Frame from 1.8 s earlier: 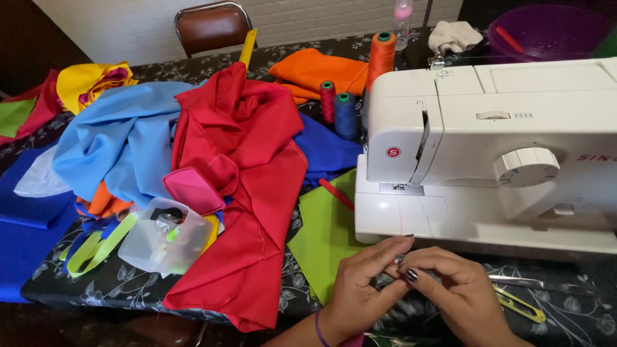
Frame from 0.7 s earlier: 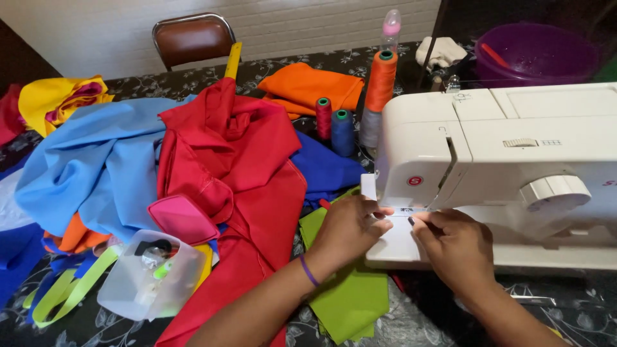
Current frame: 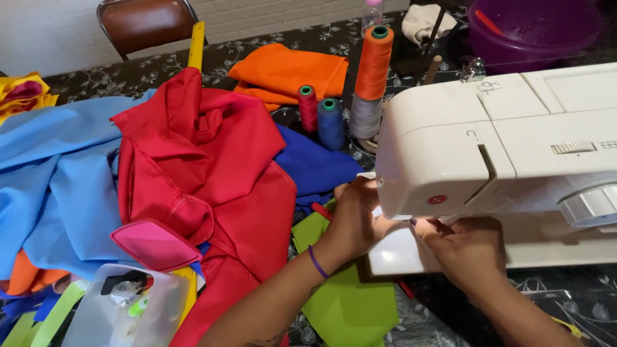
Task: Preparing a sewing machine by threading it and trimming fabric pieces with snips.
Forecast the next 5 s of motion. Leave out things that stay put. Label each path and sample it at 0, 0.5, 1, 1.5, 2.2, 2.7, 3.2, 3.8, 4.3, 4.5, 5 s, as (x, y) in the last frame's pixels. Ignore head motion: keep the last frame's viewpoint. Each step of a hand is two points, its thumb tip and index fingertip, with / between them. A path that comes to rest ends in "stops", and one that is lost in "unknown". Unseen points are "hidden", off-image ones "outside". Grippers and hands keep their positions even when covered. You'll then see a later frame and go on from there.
left hand: (415, 221)/(406, 198) (416, 221)/(417, 198) (391, 219)/(399, 206) (391, 215)/(399, 202) (388, 213)/(395, 204) (387, 216)/(384, 219) (383, 215)/(379, 220) stops
right hand: (420, 224)/(424, 226) (425, 225)/(425, 217) (424, 218)/(426, 224) (431, 213)/(436, 237) (429, 217)/(442, 239) (426, 220)/(444, 245) (423, 218)/(440, 242) (428, 222)/(443, 241) (427, 223)/(440, 244) (433, 220)/(445, 241) (433, 220)/(445, 243)

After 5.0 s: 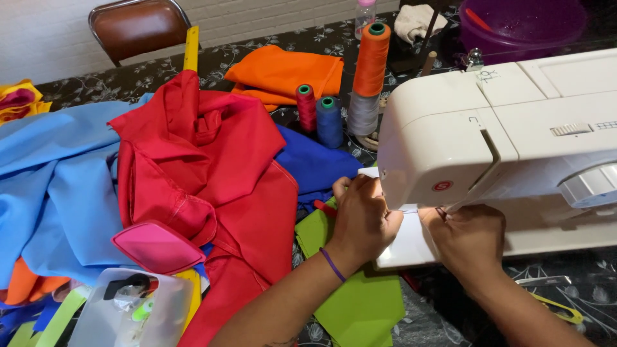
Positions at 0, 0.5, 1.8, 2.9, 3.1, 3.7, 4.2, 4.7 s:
large metal scissors: (566, 280) (566, 280) (566, 280) (566, 280) (566, 280) (566, 279) (598, 274) outside
left hand: (385, 208)/(379, 215) (385, 207)/(379, 217) (392, 212)/(387, 206) outside outside outside outside outside
right hand: (435, 211)/(449, 233) (429, 209)/(446, 233) (432, 209)/(437, 223) (575, 336)/(560, 329) outside/(601, 259) outside/(602, 273) outside/(615, 279) outside

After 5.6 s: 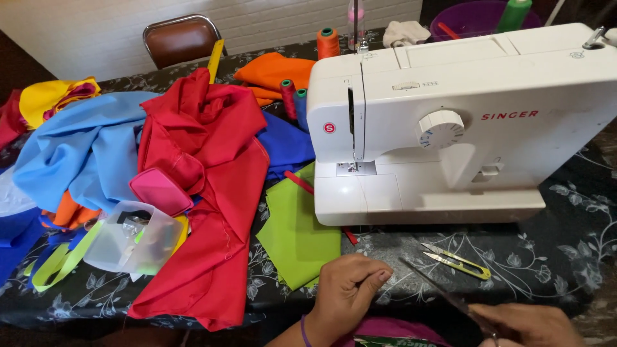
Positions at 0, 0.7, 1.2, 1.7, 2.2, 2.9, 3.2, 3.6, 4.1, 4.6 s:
large metal scissors: (458, 304) (488, 253) (496, 258) stops
left hand: (389, 271)/(393, 276) (390, 275)/(396, 276) (388, 280)/(399, 275) (354, 251)/(362, 243) (310, 199)/(312, 193) (337, 154)/(331, 153) (335, 155)/(327, 157) (336, 157)/(327, 155) (332, 164)/(334, 150) (328, 161)/(321, 161)
right hand: (485, 346)/(472, 305) (532, 269)/(517, 258) (386, 293)/(367, 262) (385, 259)/(376, 257) (370, 209)/(364, 204) (352, 168)/(366, 173) (366, 167)/(376, 180) (368, 179)/(381, 194) (380, 176)/(374, 190) (360, 167)/(367, 172)

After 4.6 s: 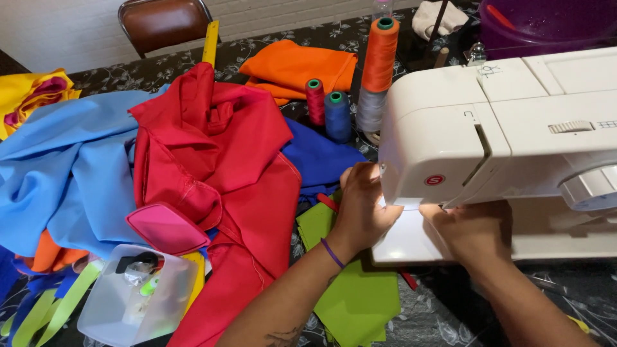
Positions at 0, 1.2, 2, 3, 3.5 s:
left hand: (395, 200)/(387, 201) (398, 196)/(390, 199) (372, 195)/(386, 169) (380, 317)/(375, 315) outside/(441, 255)
right hand: (430, 203)/(442, 212) (438, 205)/(447, 214) (425, 205)/(447, 235) (388, 291)/(374, 257) (468, 244)/(452, 234)

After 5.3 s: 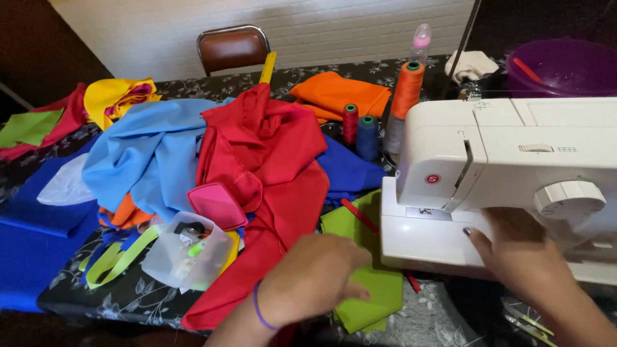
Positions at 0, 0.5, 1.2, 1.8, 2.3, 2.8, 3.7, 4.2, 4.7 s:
large lime green fabric: (366, 275) (352, 264) (354, 230) (158, 275) outside (402, 341) (408, 327) outside (420, 303)
narrow red fabric strip: (366, 220) (366, 220) (366, 220) (371, 219) (373, 201) (374, 185) stops
left hand: (368, 298)/(356, 271) (327, 253)/(315, 254) (316, 184)/(337, 164) unknown

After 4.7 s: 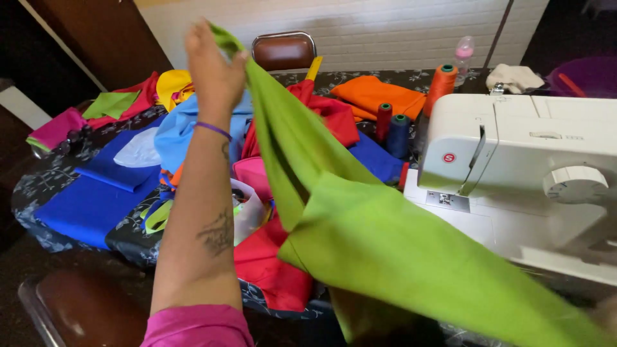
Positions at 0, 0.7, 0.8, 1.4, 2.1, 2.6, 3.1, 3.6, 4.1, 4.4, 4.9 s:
large lime green fabric: (424, 265) (418, 300) (415, 299) (427, 252) (431, 264) (415, 242) (415, 240) (413, 242) (411, 251) (416, 252) (420, 254)
small lime green fabric piece: (289, 130) (262, 128) stops
left hand: (245, 52)/(199, 18) (433, 329)/(472, 264) (451, 296)/(472, 270) (440, 191)/(417, 196) (425, 209)/(434, 204) (413, 196)/(422, 196) (415, 196)/(423, 194) (410, 197)/(422, 194) (421, 202)/(425, 198) (413, 207)/(437, 195) (433, 233)/(438, 201)
right hand: (526, 307)/(541, 315) (464, 299)/(453, 298) (460, 285)/(450, 284) (453, 202)/(449, 210) (479, 226)/(472, 234) (480, 234)/(471, 242) (486, 236)/(475, 244) (484, 193)/(468, 205) (492, 194)/(472, 206) (464, 253)/(477, 275) (445, 244)/(451, 254)

